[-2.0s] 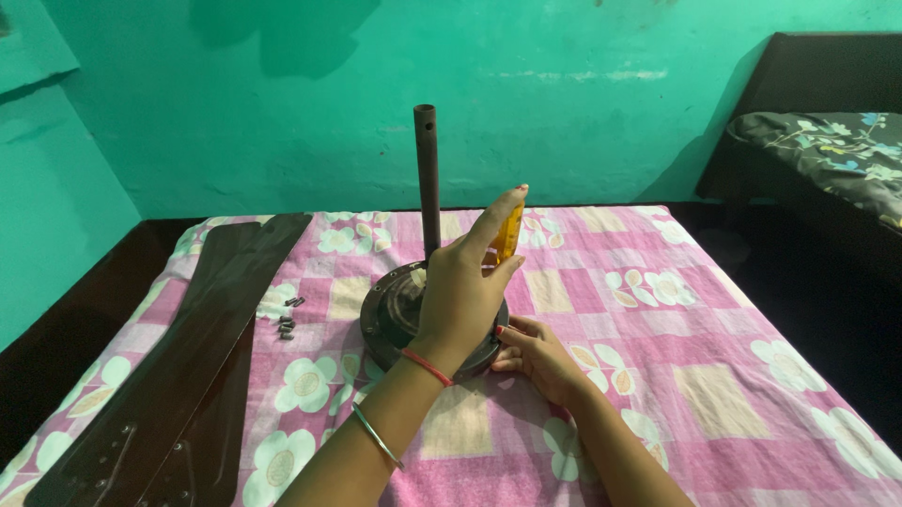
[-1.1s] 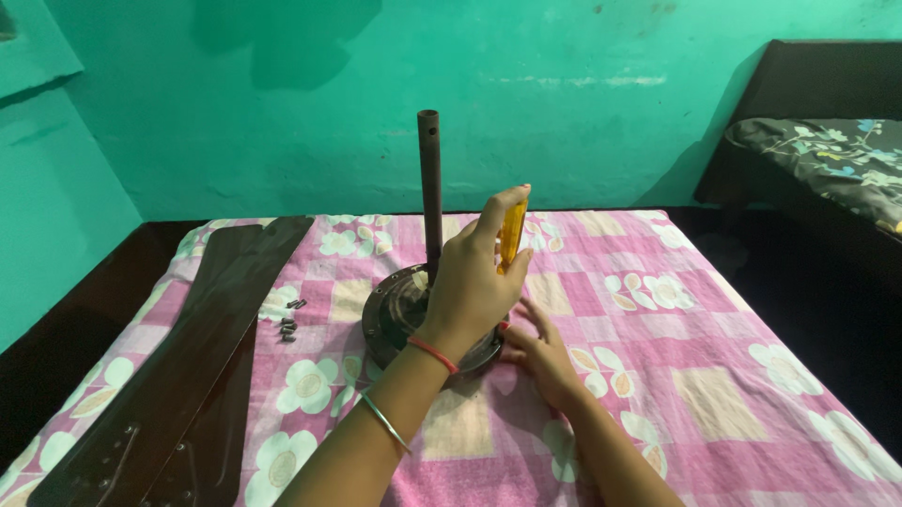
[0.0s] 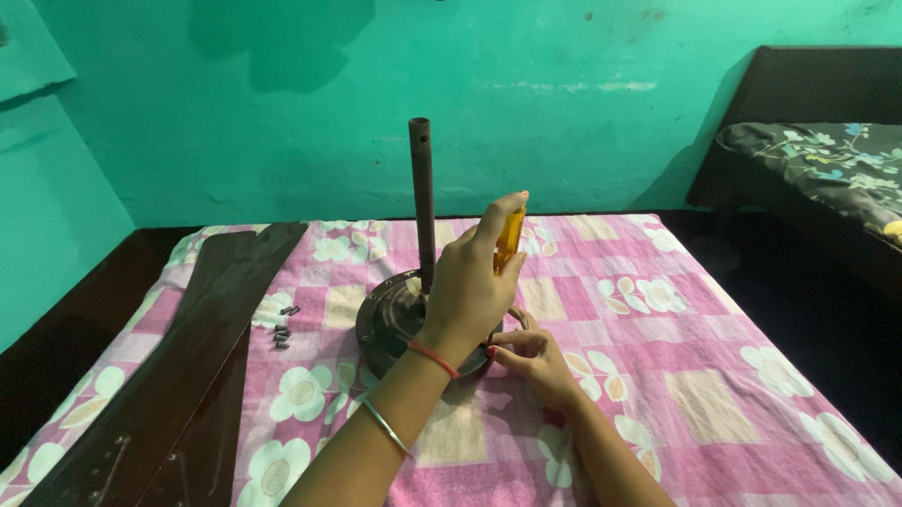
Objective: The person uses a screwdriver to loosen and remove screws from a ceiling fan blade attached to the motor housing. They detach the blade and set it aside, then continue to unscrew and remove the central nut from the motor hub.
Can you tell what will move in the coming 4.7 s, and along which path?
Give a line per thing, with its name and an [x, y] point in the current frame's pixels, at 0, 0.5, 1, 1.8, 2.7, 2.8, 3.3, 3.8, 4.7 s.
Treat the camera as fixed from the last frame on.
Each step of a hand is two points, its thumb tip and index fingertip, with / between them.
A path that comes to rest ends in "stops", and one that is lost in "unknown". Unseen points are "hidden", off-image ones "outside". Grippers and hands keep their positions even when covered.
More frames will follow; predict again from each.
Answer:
left hand: [526, 253]/[520, 193] [519, 245]/[514, 195] [522, 235]/[521, 191] [530, 237]/[523, 197] [535, 246]/[534, 190] [529, 242]/[533, 183] [534, 246]/[529, 190] [544, 252]/[535, 200] [525, 252]/[516, 192]

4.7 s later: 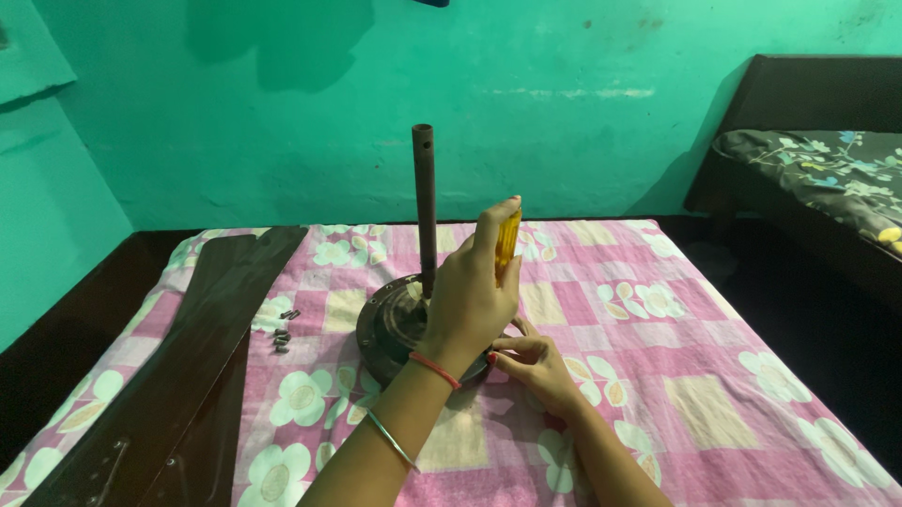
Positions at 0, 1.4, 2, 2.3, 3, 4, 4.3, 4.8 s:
left hand: [522, 257]/[514, 199] [523, 266]/[517, 203] [523, 266]/[523, 201] [528, 270]/[527, 204] [535, 274]/[531, 207] [515, 260]/[508, 197] [531, 266]/[518, 201] [531, 268]/[519, 204]

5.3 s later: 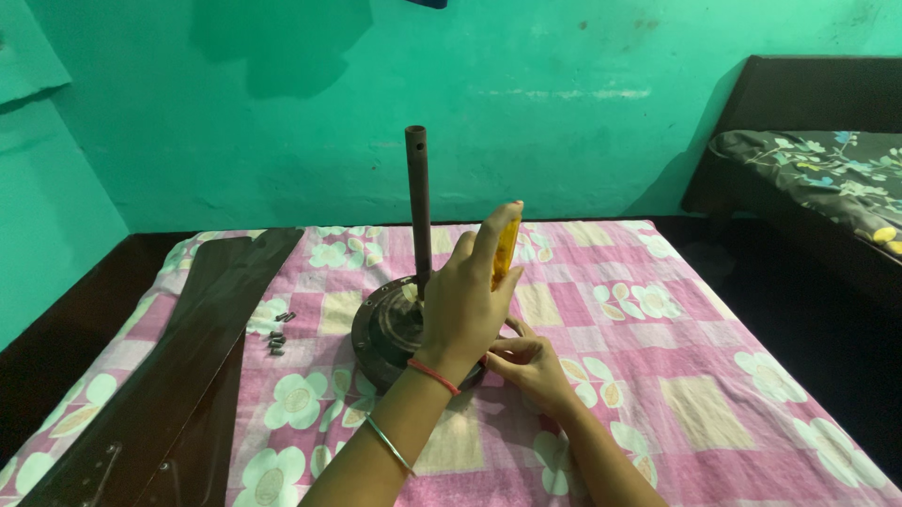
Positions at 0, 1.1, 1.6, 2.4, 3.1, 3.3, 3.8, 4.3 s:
left hand: [522, 269]/[511, 203] [509, 266]/[506, 197] [511, 268]/[499, 200] [519, 265]/[515, 199] [521, 272]/[511, 205] [518, 267]/[506, 197] [525, 269]/[509, 205] [514, 267]/[492, 207]

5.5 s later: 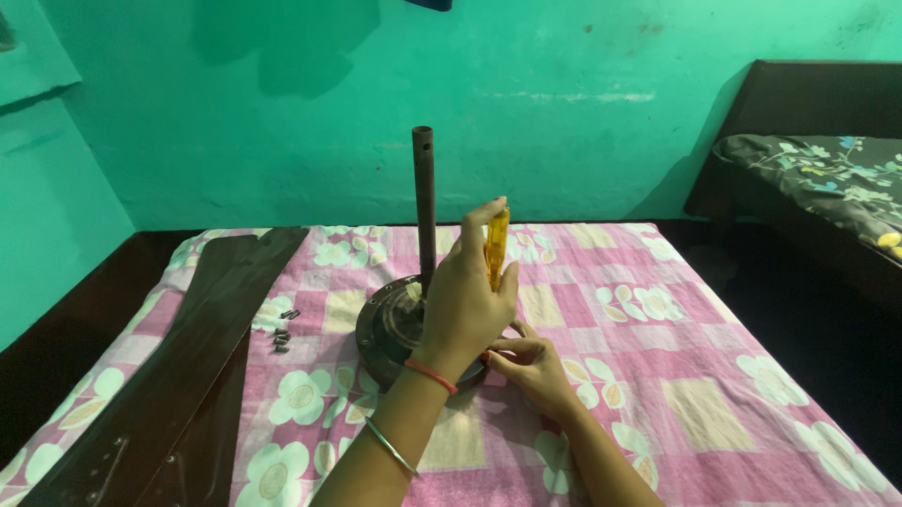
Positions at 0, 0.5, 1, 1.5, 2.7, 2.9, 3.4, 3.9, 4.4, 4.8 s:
yellow-handled screwdriver: [495, 266] [499, 270] [507, 274] [505, 273] [460, 271] [430, 290] [443, 386] [462, 424] [458, 436] [458, 436]
small dark screw: hidden hidden hidden hidden [486, 345] [491, 344] [496, 327] [499, 323] [453, 346] [410, 325]
left hand: [516, 263]/[498, 202] [521, 267]/[504, 203] [532, 274]/[516, 209] [526, 274]/[508, 214] [483, 257]/[442, 211] [442, 272]/[387, 237] [443, 381]/[416, 366] [451, 434]/[438, 417] [436, 368]/[434, 344] [396, 335]/[399, 322]
right hand: [488, 358]/[479, 345] [488, 356]/[479, 346] [490, 357]/[482, 347] [491, 358]/[481, 346] [489, 358]/[481, 346] [493, 355]/[485, 346] [506, 332]/[494, 328] [504, 339]/[496, 317] [469, 357]/[467, 337] [415, 343]/[409, 322]

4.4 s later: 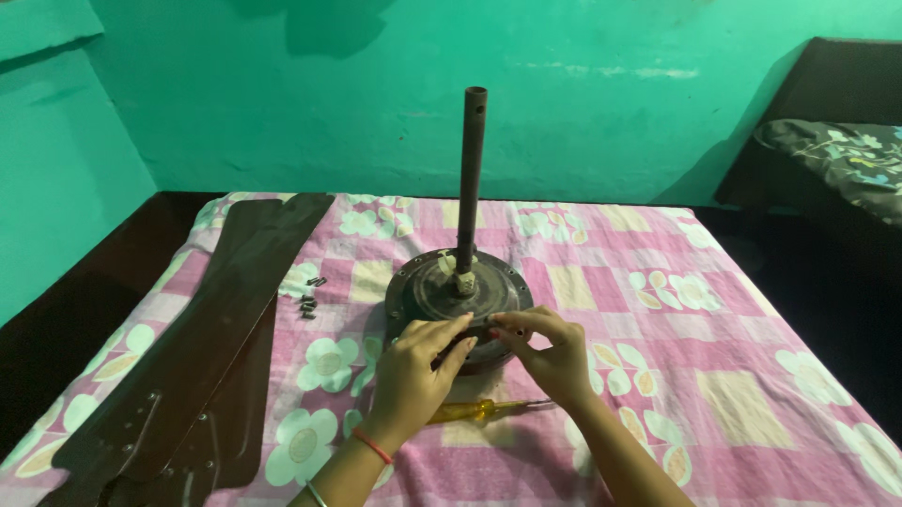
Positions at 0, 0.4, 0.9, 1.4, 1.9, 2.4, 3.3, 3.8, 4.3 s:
small dark screw: [481, 324] [442, 301] [302, 310] [302, 330] stops
left hand: [470, 345]/[469, 320] [429, 309]/[431, 296] [290, 313]/[285, 306] [286, 320]/[286, 311] [345, 312]/[343, 303] [385, 306]/[377, 293] [388, 291]/[379, 291] [394, 310]/[398, 311] [384, 292]/[385, 299]
right hand: [499, 336]/[499, 315] [447, 319]/[442, 297] [334, 334]/[329, 330] [314, 338]/[314, 333] [366, 348]/[356, 334] [510, 318]/[531, 295] [523, 298]/[505, 305] [513, 275]/[504, 267] [509, 270]/[494, 283]

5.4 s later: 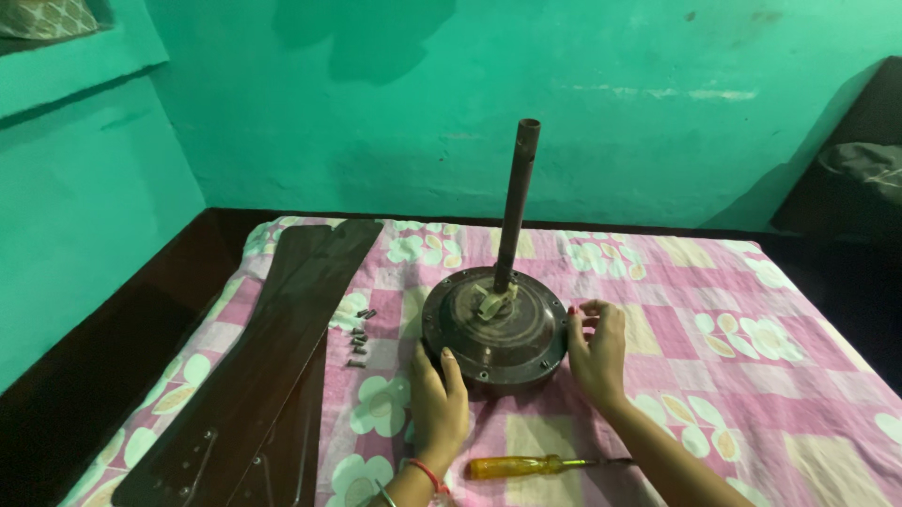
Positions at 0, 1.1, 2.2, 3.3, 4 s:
yellow-handled screwdriver: [550, 465] [621, 325] [568, 365] stops
left hand: [448, 353]/[420, 341] [459, 359]/[424, 335] [505, 302]/[506, 284] [503, 300]/[506, 285] [501, 309]/[501, 284]
right hand: [571, 312]/[578, 308] [646, 340]/[653, 337] [585, 390]/[583, 369] stops

